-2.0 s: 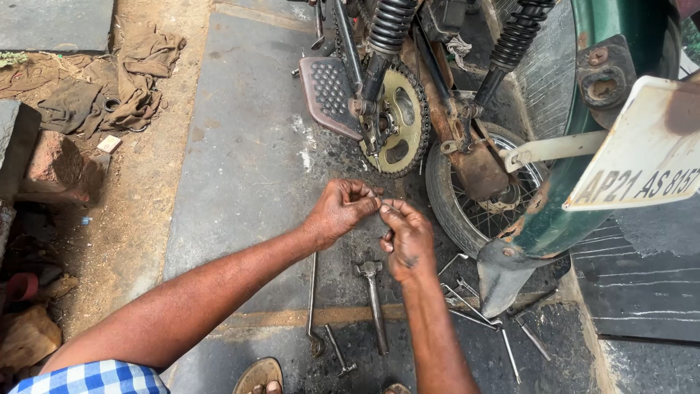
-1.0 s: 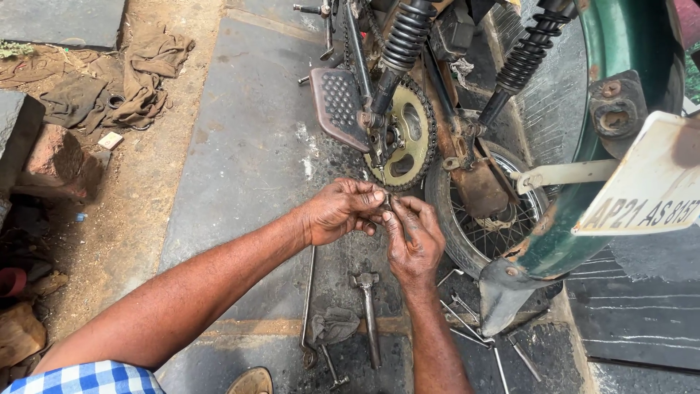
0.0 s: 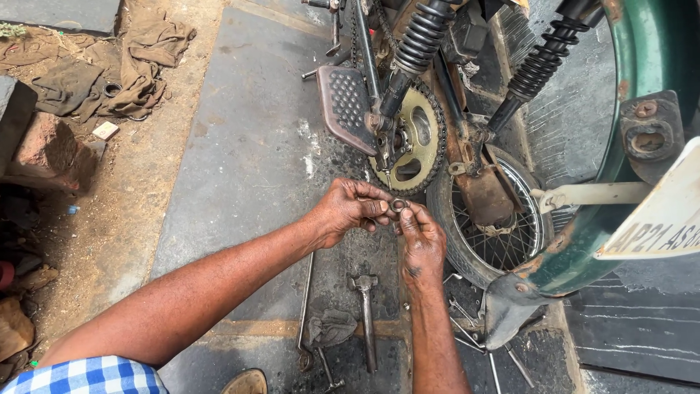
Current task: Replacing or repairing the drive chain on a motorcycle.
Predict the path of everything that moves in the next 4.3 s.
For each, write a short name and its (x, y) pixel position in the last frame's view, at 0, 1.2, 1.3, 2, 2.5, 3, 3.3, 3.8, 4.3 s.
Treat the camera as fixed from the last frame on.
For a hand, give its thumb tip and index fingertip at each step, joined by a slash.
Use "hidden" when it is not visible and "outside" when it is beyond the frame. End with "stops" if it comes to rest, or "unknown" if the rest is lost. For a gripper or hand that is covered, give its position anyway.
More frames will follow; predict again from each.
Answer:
left hand: (386, 204)/(391, 201) (384, 201)/(385, 206) (382, 202)/(383, 207) (378, 157)/(374, 161) (380, 152)/(375, 157) (378, 153)/(371, 150) (376, 151)/(371, 144) (374, 154)/(369, 140) (365, 157)/(365, 149)
right hand: (404, 212)/(399, 204) (385, 211)/(390, 203) (382, 212)/(385, 203) (438, 137)/(428, 126) (423, 145)/(420, 139) stops

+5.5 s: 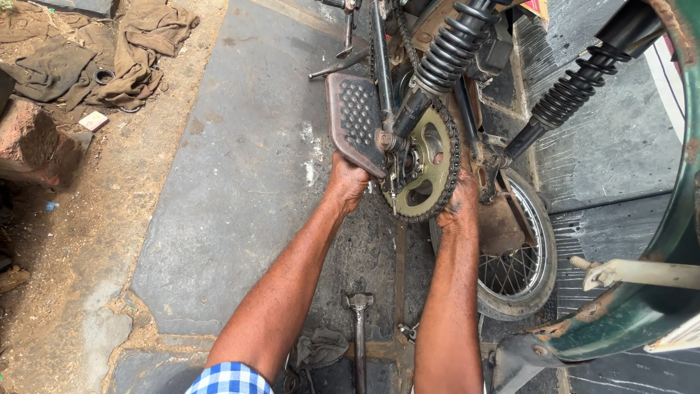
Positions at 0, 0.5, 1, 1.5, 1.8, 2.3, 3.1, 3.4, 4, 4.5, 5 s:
left hand: (381, 170)/(378, 153) (379, 172)/(376, 164) (381, 167)/(379, 165) (380, 167)/(377, 158) (381, 171)/(378, 165) (376, 167)/(374, 163) (392, 169)/(378, 176) (391, 167)/(376, 158) (392, 173)/(386, 163) (378, 178)/(382, 170) (392, 165)/(384, 168)
right hand: (439, 158)/(435, 154) (444, 155)/(446, 140) (440, 154)/(443, 139) (442, 155)/(444, 139) (440, 155)/(443, 140) (440, 154)/(439, 142) (442, 154)/(443, 140) (447, 156)/(444, 142) (442, 152)/(441, 144) (445, 155)/(442, 144) (446, 155)/(438, 151)

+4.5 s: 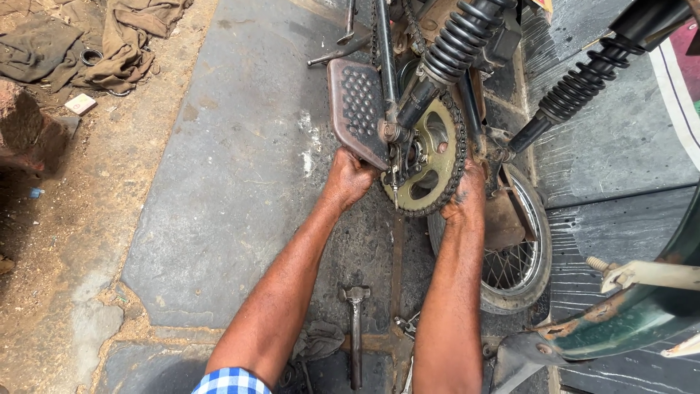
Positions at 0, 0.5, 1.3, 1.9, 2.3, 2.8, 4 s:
left hand: (378, 172)/(382, 164) (393, 159)/(384, 162) (393, 163)/(389, 164) (394, 162)/(390, 157) (395, 165)/(389, 157) (388, 170)/(387, 162) (391, 171)/(389, 166)

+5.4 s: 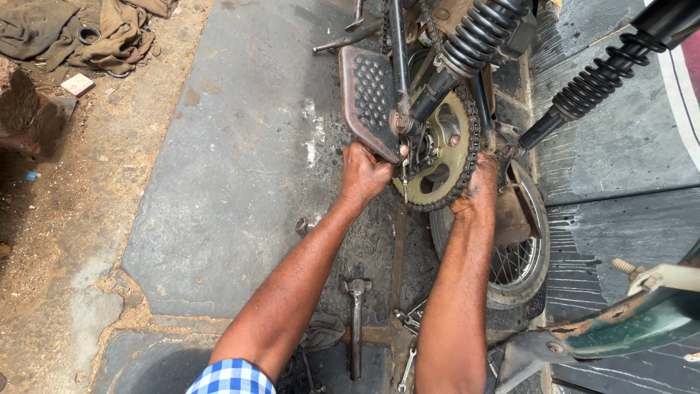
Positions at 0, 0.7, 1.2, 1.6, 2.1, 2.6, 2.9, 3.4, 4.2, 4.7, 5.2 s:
left hand: (404, 151)/(391, 166) (361, 148)/(365, 141) (384, 156)/(386, 149) (408, 157)/(404, 155) (402, 162)/(404, 160) (413, 161)/(404, 159) (416, 154)/(406, 152) (408, 158)/(406, 151) (412, 159)/(400, 172) (413, 158)/(403, 168) (411, 160)/(410, 160)
right hand: (456, 139)/(451, 136) (457, 140)/(451, 138) (458, 139)/(455, 136) (468, 143)/(465, 142) (469, 148)/(463, 148) (461, 155)/(456, 145) (465, 155)/(459, 148) stops

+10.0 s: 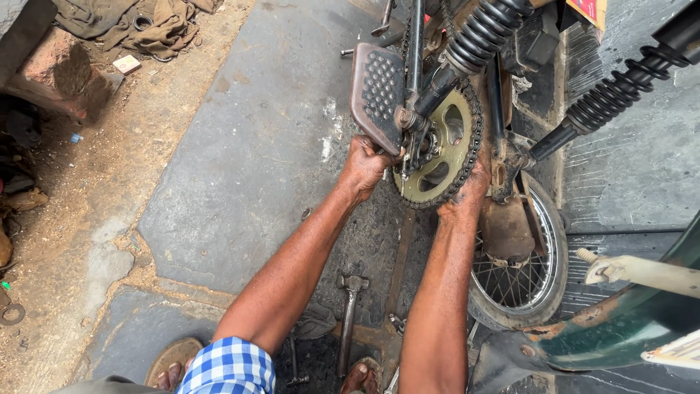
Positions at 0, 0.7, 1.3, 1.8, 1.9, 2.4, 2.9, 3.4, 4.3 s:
left hand: (404, 156)/(400, 152) (407, 150)/(402, 137) (401, 152)/(402, 137) (380, 144)/(379, 132) (380, 144)/(382, 132) (392, 153)/(398, 155) (407, 150)/(404, 148) stops

